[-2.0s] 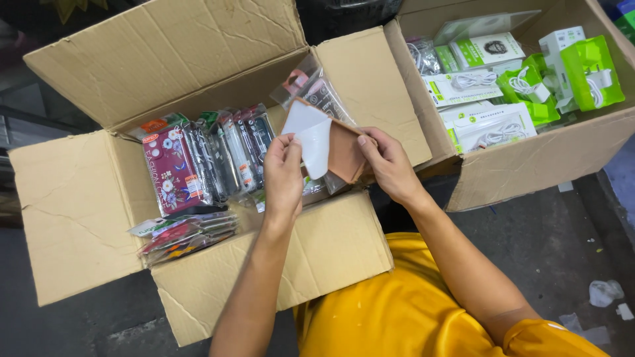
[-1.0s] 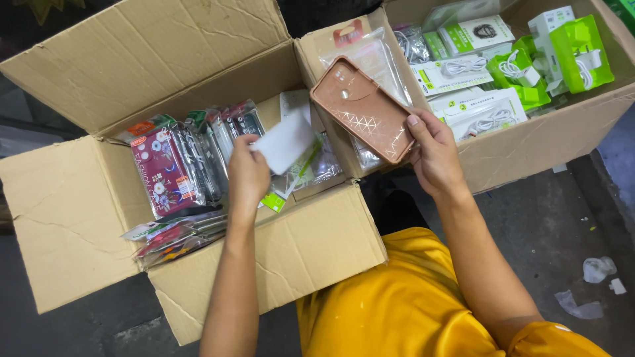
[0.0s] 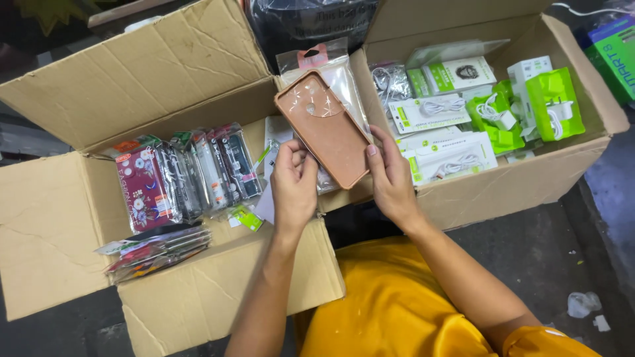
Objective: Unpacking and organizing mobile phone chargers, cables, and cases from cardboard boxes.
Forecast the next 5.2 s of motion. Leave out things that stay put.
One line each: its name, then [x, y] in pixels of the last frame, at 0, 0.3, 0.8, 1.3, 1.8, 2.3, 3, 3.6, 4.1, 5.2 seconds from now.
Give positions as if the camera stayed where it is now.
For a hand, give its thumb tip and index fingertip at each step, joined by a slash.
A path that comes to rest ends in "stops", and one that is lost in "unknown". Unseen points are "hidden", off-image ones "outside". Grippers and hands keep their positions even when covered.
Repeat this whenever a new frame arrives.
brown phone case: [324, 130] [346, 116] [372, 118] [400, 98] [389, 106] [389, 96] [391, 92] [393, 102] stops
clear plastic sleeve with small pink tab: [327, 99] [339, 98] [362, 110] [391, 91] [389, 91] [398, 82] [399, 79] stops
left hand: [312, 153]/[310, 143] [335, 149]/[336, 146] [377, 139]/[362, 119] [399, 126]/[379, 106] [382, 136]/[373, 121] [384, 137]/[372, 123] [387, 136]/[380, 124] [321, 141]/[319, 132] [254, 189]/[259, 183] [257, 181]/[259, 179]
right hand: [371, 148]/[370, 128] [398, 132]/[393, 116] [412, 143]/[415, 119] [427, 118]/[429, 102] [406, 117]/[410, 101] [394, 134]/[385, 111] [397, 124]/[391, 110] [353, 153]/[349, 145] [273, 197]/[280, 190] [286, 186]/[296, 171]

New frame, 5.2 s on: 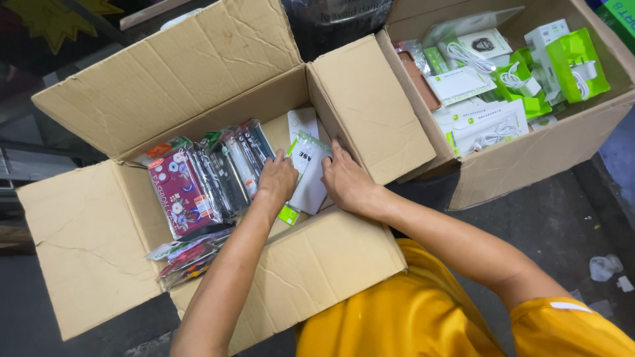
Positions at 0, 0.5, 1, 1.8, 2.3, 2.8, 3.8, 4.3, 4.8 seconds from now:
dark teal phone case: hidden hidden hidden [295, 144] [311, 150] [321, 156] [334, 148] [361, 137] [380, 123]
clear sleeve with pink case header: hidden hidden hidden [296, 139] [312, 144] [323, 149] [337, 145] [367, 133] [386, 116]
white foam insert with label: hidden hidden hidden hidden hidden hidden [334, 148] [361, 137] [380, 123]
left hand: [288, 179]/[288, 178] [286, 173]/[287, 167] [297, 166]/[289, 160] [287, 152]/[289, 140] [305, 170]/[300, 153] [313, 195]/[304, 167] [263, 210]/[267, 206] [318, 196]/[314, 189] [335, 182]/[334, 176]
right hand: [324, 179]/[331, 163] [331, 177]/[337, 164] [339, 180]/[337, 168] [327, 181]/[329, 164] [319, 160]/[325, 155] [326, 147]/[314, 154] [344, 165]/[340, 160] [368, 157]/[368, 151] [386, 142]/[388, 134]

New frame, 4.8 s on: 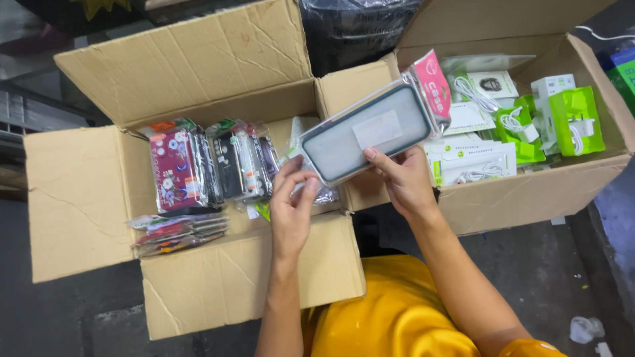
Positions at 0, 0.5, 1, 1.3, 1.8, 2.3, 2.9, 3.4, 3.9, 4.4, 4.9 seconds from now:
dark teal phone case: [366, 133] [383, 136] [402, 135] [412, 129] [429, 119] [431, 127] [414, 132] [371, 145] [355, 145] [364, 155] [379, 151]
clear sleeve with pink case header: [373, 128] [386, 130] [405, 128] [416, 122] [432, 114] [430, 123] [419, 124] [419, 107] [473, 77] [458, 83] [406, 106]
white foam insert with label: [366, 133] [383, 136] [402, 135] [412, 129] [429, 119] [431, 127] [414, 132] [371, 145] [355, 145] [364, 155] [379, 151]
left hand: [314, 182]/[316, 176] [328, 182]/[329, 176] [337, 174]/[341, 169] [338, 168]/[345, 159] [376, 175]/[374, 168] [370, 177]/[369, 167] [368, 176]/[362, 168] [338, 175]/[326, 168] [318, 174]/[309, 164] [337, 173]/[331, 167] [350, 178]/[342, 156]
right hand: [369, 152]/[372, 145] [388, 152]/[389, 152] [403, 152]/[402, 144] [414, 148]/[412, 137] [430, 136]/[433, 131] [435, 140]/[432, 132] [439, 131]/[431, 128] [452, 124]/[435, 124] [481, 105]/[458, 102] [461, 116]/[443, 113] [426, 125]/[410, 127]

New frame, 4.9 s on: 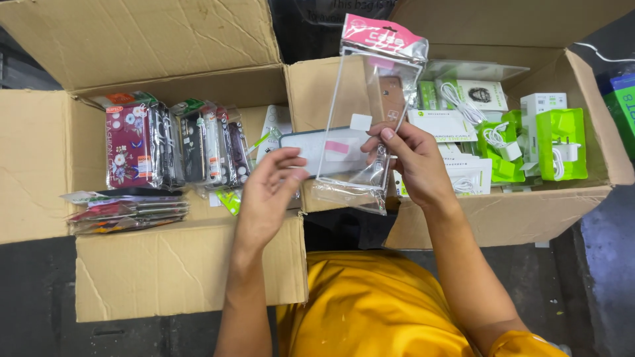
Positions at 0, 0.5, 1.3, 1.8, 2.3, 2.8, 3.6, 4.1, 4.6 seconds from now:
dark teal phone case: [328, 152] [328, 152] [328, 152] [328, 152] [328, 152] [328, 152] [328, 152] [319, 152] [305, 167]
clear sleeve with pink case header: [369, 109] [318, 103] [334, 108] [335, 106] [321, 104] [320, 108] [371, 116] [363, 176] [368, 133]
white foam insert with label: [328, 152] [328, 152] [328, 152] [328, 152] [328, 152] [328, 152] [328, 152] [319, 152] [305, 167]
left hand: [300, 177]/[297, 152] [320, 184]/[320, 163] [317, 210]/[326, 169] [325, 193]/[326, 170] [324, 183]/[321, 169] [328, 183]/[316, 164] [272, 154]/[265, 139] [294, 161]/[280, 144] [256, 174]/[262, 162]
right hand: [386, 131]/[372, 131] [356, 177]/[351, 167] [368, 176]/[355, 173] [362, 181]/[349, 178] [349, 180]/[344, 176] [341, 182]/[339, 180] [396, 153]/[382, 143] [413, 144]/[397, 143] [408, 141]/[390, 135]

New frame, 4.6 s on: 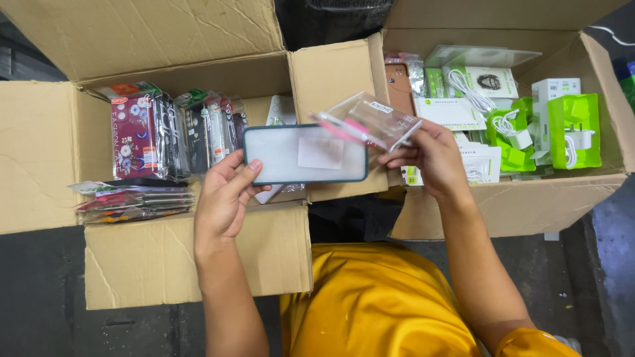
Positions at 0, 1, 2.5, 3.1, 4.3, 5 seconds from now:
dark teal phone case: [306, 155] [340, 106] [347, 110] [349, 112] [313, 102] [298, 103]
clear sleeve with pink case header: [369, 121] [378, 92] [384, 83] [382, 86] [356, 76] [340, 78]
white foam insert with label: [306, 155] [340, 106] [348, 109] [349, 111] [237, 142] [271, 167]
left hand: [256, 163]/[262, 152] [321, 157]/[292, 129] [340, 176]/[321, 150] [343, 178]/[325, 151] [186, 130]/[192, 129] [249, 149]/[246, 149]
right hand: [411, 128]/[392, 122] [353, 158]/[339, 154] [353, 163]/[346, 159] [352, 162]/[346, 153] [336, 140]/[332, 141] [323, 144]/[317, 145]

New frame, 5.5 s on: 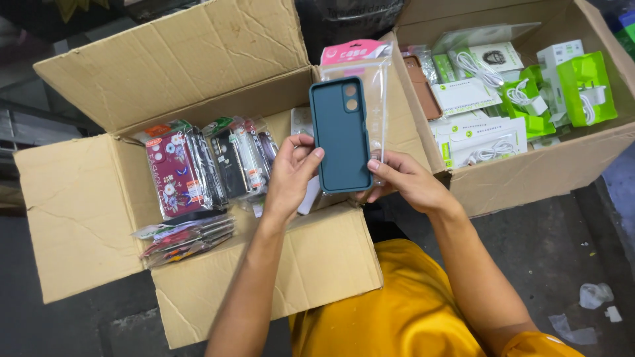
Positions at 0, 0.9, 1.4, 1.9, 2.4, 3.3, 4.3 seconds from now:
dark teal phone case: [341, 135] [381, 103] [432, 87] [453, 74] [453, 67] [419, 98] [430, 92]
clear sleeve with pink case header: [358, 109] [385, 95] [430, 77] [451, 67] [451, 67] [420, 90] [432, 84]
left hand: [319, 151]/[315, 140] [395, 119]/[364, 111] [417, 97]/[412, 89] [442, 80]/[432, 82] [426, 82]/[413, 74] [424, 97]/[415, 86] [426, 99]/[417, 88]
right hand: [373, 162]/[363, 173] [419, 144]/[408, 126] [464, 123]/[449, 112] [478, 117]/[475, 99] [471, 101]/[469, 74] [429, 107]/[433, 102] [426, 109]/[432, 64]

